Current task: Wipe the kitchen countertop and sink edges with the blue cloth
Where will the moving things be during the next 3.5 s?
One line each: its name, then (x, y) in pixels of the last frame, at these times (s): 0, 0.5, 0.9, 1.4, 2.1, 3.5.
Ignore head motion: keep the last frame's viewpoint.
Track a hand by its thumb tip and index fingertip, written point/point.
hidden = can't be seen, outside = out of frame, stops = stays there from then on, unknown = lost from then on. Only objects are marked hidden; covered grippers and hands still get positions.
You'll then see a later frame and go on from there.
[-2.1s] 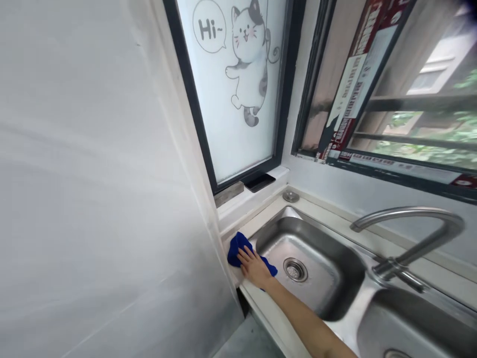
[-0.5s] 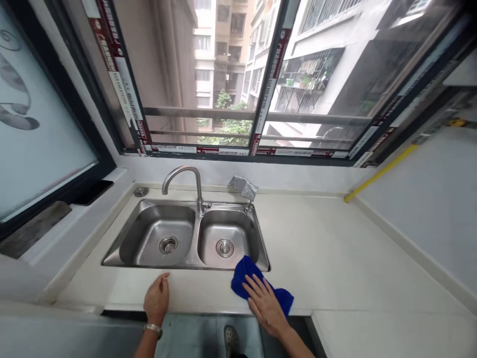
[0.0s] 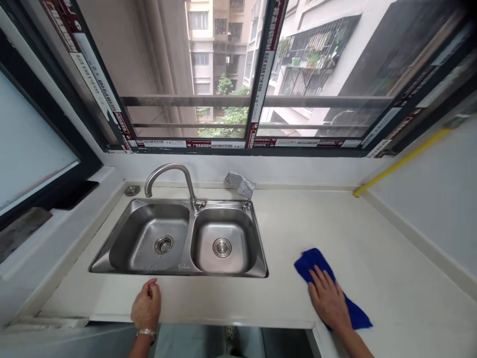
blue cloth: (328, 286) (313, 244) (270, 212) (265, 202) (266, 227) (341, 311)
left hand: (151, 285)/(154, 282) (152, 284)/(153, 285) (151, 285)/(152, 287) (149, 287)/(150, 290) (151, 286)/(153, 286) (236, 283)/(243, 285)
right hand: (311, 286)/(310, 270) (296, 236)/(301, 229) (258, 212)/(259, 204) (252, 205)/(250, 199) (257, 234)/(252, 230) (321, 307)/(325, 289)

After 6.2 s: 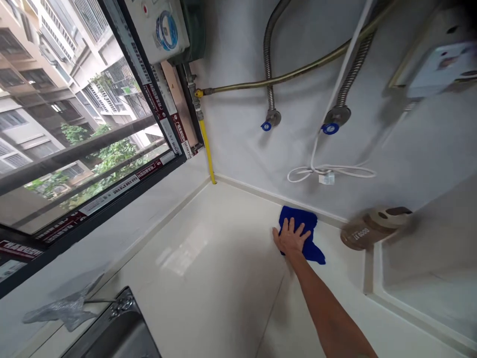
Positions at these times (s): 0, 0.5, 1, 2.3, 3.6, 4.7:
blue cloth: (300, 233) (253, 248) (267, 297) (262, 213) (148, 274) (234, 319)
right hand: (276, 229)/(286, 220) (235, 260)/(236, 243) (259, 302)/(251, 283) (246, 209)/(250, 202) (131, 292)/(125, 282) (219, 331)/(207, 310)

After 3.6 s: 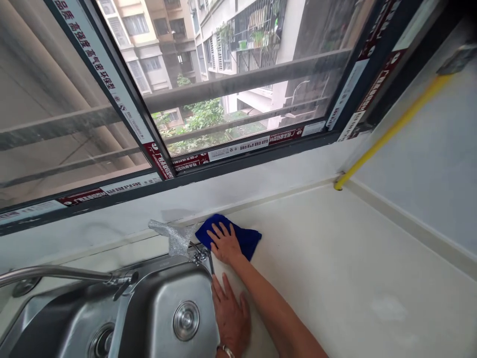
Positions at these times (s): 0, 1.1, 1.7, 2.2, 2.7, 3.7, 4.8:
blue cloth: (229, 239) outside outside outside outside outside outside
left hand: (237, 295)/(224, 275) (232, 293)/(223, 274) (261, 314)/(269, 294) (265, 314)/(269, 294) outside/(315, 346) outside outside
right hand: (211, 244)/(207, 231) outside/(296, 339) unknown

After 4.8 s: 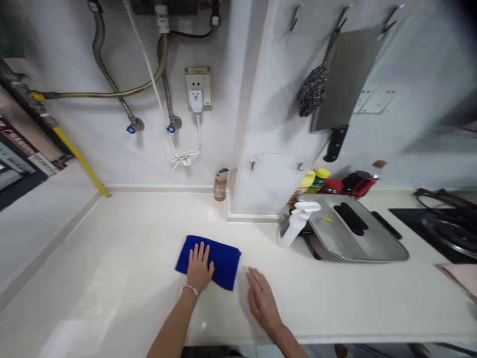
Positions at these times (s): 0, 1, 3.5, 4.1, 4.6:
blue cloth: (209, 262) (234, 280) hidden (228, 283) (228, 283)
white spray bottle: (294, 226) (294, 226) (281, 236) (284, 247) (281, 258)
left hand: (209, 262)/(209, 246) (259, 298)/(256, 270) unknown
right hand: (253, 292)/(248, 275) (274, 307)/(270, 288) (284, 234)/(293, 229) (283, 247)/(288, 238) (286, 253)/(290, 246)

